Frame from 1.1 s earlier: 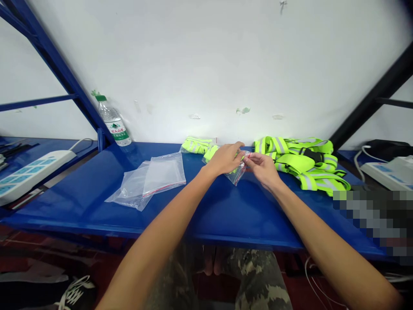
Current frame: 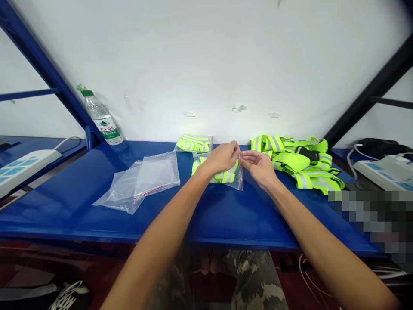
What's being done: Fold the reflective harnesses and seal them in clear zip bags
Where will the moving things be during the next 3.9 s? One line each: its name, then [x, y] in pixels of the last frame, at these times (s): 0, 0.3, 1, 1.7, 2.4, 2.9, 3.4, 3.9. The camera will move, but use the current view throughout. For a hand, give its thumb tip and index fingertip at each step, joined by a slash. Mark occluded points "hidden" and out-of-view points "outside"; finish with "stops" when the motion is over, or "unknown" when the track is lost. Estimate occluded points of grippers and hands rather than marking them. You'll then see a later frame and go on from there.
left hand: [239, 151]/[239, 153] [239, 153]/[239, 155] [238, 156]/[240, 157] [239, 154]/[239, 156] [238, 161]/[240, 144] [236, 162]/[239, 147] [234, 161]/[237, 145] [231, 158]/[233, 143]
right hand: [235, 162]/[240, 156] [235, 162]/[241, 155] [236, 161]/[244, 155] [238, 164]/[242, 156] [236, 166]/[243, 157] [235, 168]/[241, 159] [233, 170]/[238, 164] [231, 174]/[237, 172]

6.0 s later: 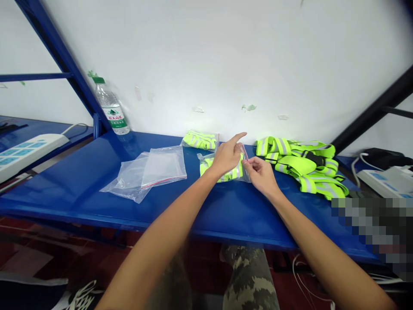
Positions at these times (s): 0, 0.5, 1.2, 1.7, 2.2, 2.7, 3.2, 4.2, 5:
clear zip bag with folded reflective harness: [224, 167] [224, 167] [222, 166] [223, 165] [231, 146] [231, 144] [237, 142] stops
neon reflective harness with black buckle: [303, 162] [303, 162] [303, 162] [303, 162] [303, 162] [303, 162] [303, 162] [296, 165] [241, 150]
left hand: [238, 145]/[246, 135] [237, 148]/[245, 137] [236, 141]/[239, 138] [243, 143]/[243, 139] [235, 153]/[236, 146] [226, 156]/[227, 146] [238, 162]/[240, 156] [259, 170]/[264, 160] [207, 120]/[200, 112]
right hand: [241, 161]/[244, 167] [242, 160]/[248, 172] [241, 165]/[247, 182] [235, 169]/[238, 172] [236, 151]/[244, 142] [226, 165]/[219, 151] [250, 161]/[256, 153] [267, 169]/[257, 169] [253, 171]/[260, 156]

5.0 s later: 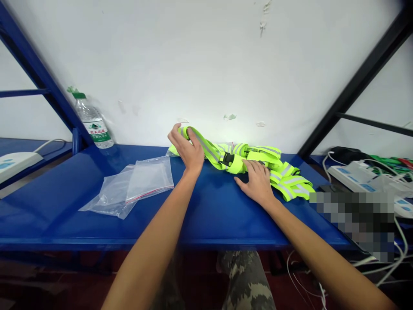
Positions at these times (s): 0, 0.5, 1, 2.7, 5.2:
neon reflective harness with black buckle: [223, 158] [230, 164] [218, 150] [227, 147] [213, 116]
left hand: [190, 131]/[183, 124] [229, 170]/[234, 152] [200, 126]/[188, 111] [232, 117]/[221, 108] unknown
right hand: [238, 176]/[243, 161] [236, 173]/[235, 163] [239, 171]/[240, 174] unknown

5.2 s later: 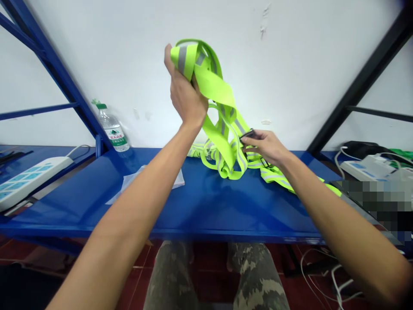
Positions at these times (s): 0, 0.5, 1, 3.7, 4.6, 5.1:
neon reflective harness with black buckle: [218, 116] [237, 149] [238, 142] [229, 166] [230, 161] [234, 154]

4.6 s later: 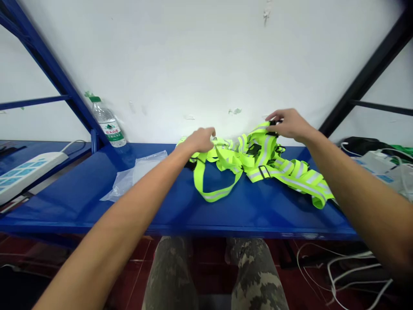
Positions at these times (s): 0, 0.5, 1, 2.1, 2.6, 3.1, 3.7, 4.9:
neon reflective harness with black buckle: [229, 158] [233, 150] [228, 166] [227, 137] [235, 156] [235, 165] [233, 170] [230, 153]
left hand: [209, 147]/[216, 138] [191, 126]/[190, 124] [216, 179]/[217, 165] [127, 53]/[120, 48] [183, 86]/[183, 94] [230, 130]/[225, 140] [225, 142]/[219, 148] [199, 137]/[198, 131]
right hand: [266, 129]/[266, 122] [290, 98]/[299, 82] [247, 144]/[243, 140] [337, 63]/[318, 66] [306, 85]/[288, 85] [243, 134]/[241, 141] [238, 147]/[238, 148] unknown

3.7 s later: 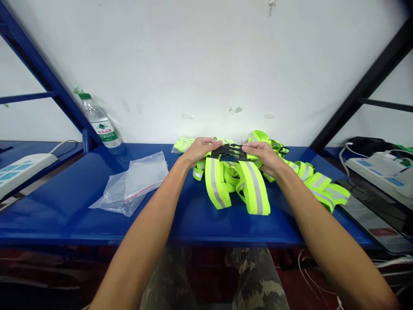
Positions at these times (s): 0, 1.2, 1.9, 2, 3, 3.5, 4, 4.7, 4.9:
neon reflective harness with black buckle: [235, 174] [231, 155] [241, 129] [241, 137] [231, 172] [234, 158] [244, 59] [227, 174] [226, 175]
left hand: [226, 143]/[220, 149] [198, 138]/[196, 131] [194, 93]/[185, 95] [194, 100]/[190, 99] [210, 166]/[215, 142] [211, 142]/[197, 144] unknown

